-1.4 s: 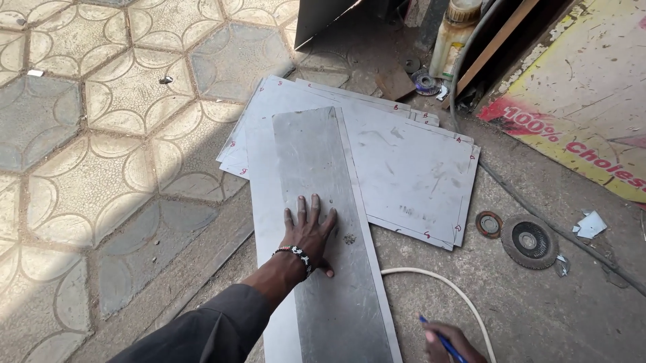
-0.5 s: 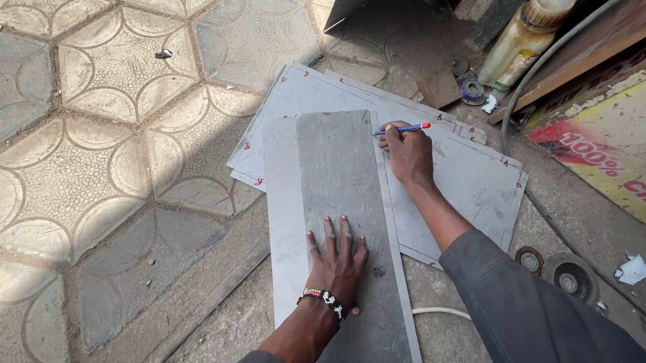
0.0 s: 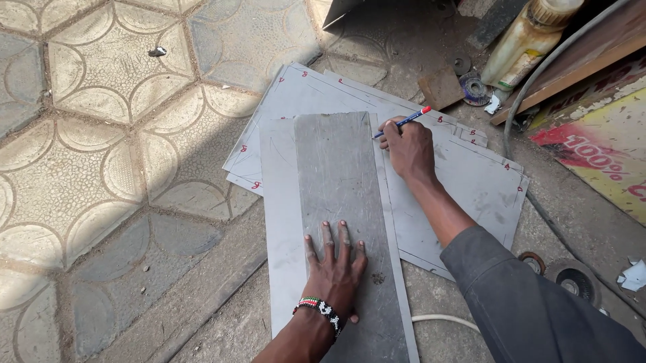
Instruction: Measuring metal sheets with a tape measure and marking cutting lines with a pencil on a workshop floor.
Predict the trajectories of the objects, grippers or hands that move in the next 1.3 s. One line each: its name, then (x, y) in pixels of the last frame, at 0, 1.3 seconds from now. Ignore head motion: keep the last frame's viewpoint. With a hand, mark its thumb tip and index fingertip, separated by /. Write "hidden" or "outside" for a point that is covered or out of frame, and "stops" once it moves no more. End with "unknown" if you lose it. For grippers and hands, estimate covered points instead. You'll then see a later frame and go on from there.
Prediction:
blue pencil with red end: (402, 123) (405, 173)
right hand: (392, 119)/(380, 131) (395, 177)/(388, 187)

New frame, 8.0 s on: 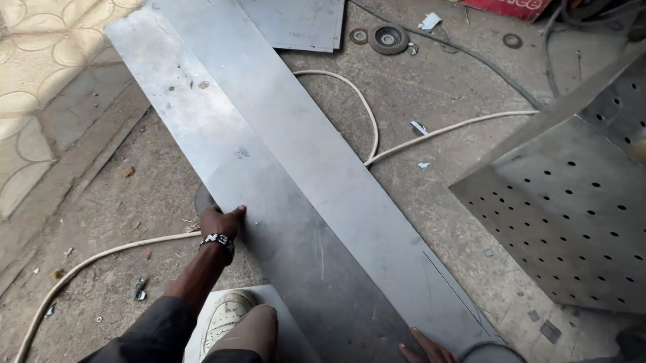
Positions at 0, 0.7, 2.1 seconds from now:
long narrow shiny metal strip: (257, 187) (268, 205) (261, 200)
left hand: (245, 207)/(233, 210) (237, 193)/(218, 207) (229, 186)/(204, 184)
right hand: outside/(398, 346) outside outside

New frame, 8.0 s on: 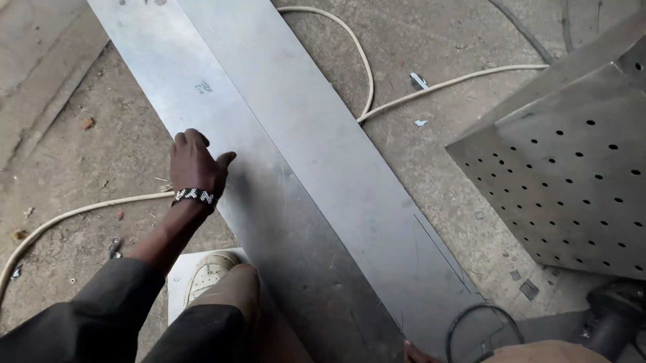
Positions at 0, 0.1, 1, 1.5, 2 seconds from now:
left hand: (233, 157)/(204, 147) (300, 222)/(277, 201) (354, 313)/(325, 259) stops

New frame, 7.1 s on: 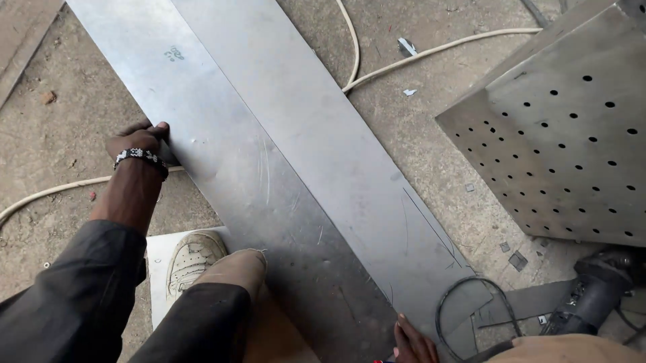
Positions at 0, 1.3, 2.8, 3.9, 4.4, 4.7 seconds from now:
blue pencil with red end: (387, 361) (421, 310) (368, 274) (292, 142) (346, 213) (284, 145)
left hand: (168, 129)/(155, 121) (339, 325)/(357, 318) (324, 341)/(359, 321) (303, 248)/(284, 189) (295, 222)/(282, 189) (298, 245)/(284, 189)
right hand: (390, 352)/(393, 326) (400, 297)/(392, 301) (350, 271)/(337, 251) (269, 140)/(267, 146) (324, 218)/(332, 227) (263, 146)/(264, 150)

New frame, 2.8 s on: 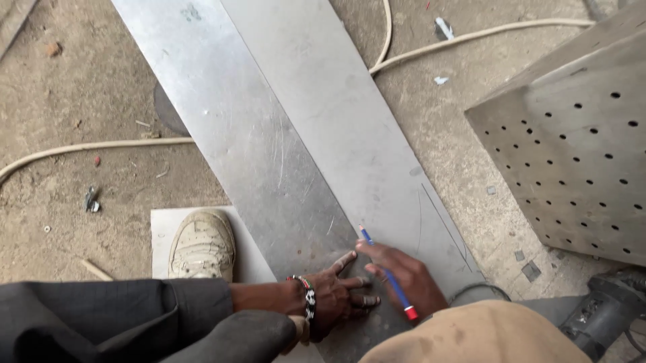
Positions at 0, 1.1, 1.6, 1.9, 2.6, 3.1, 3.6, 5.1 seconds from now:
blue pencil with red end: (389, 274) (321, 126) (370, 207) (313, 129) (272, 54) (250, 20) (263, 34) outside
left hand: (332, 333)/(368, 317) (318, 238)/(304, 175) (313, 211)/(302, 175) (314, 235)/(304, 175) (320, 228)/(302, 169) (321, 216)/(298, 174) (311, 207)/(299, 164) (214, 35)/outside
right hand: (369, 268)/(358, 247) (298, 123)/(293, 129) (347, 211)/(353, 221) (291, 128)/(290, 132) (255, 60)/(270, 79) (230, 23)/(241, 42) (236, 30)/(235, 41) outside/(220, 1)

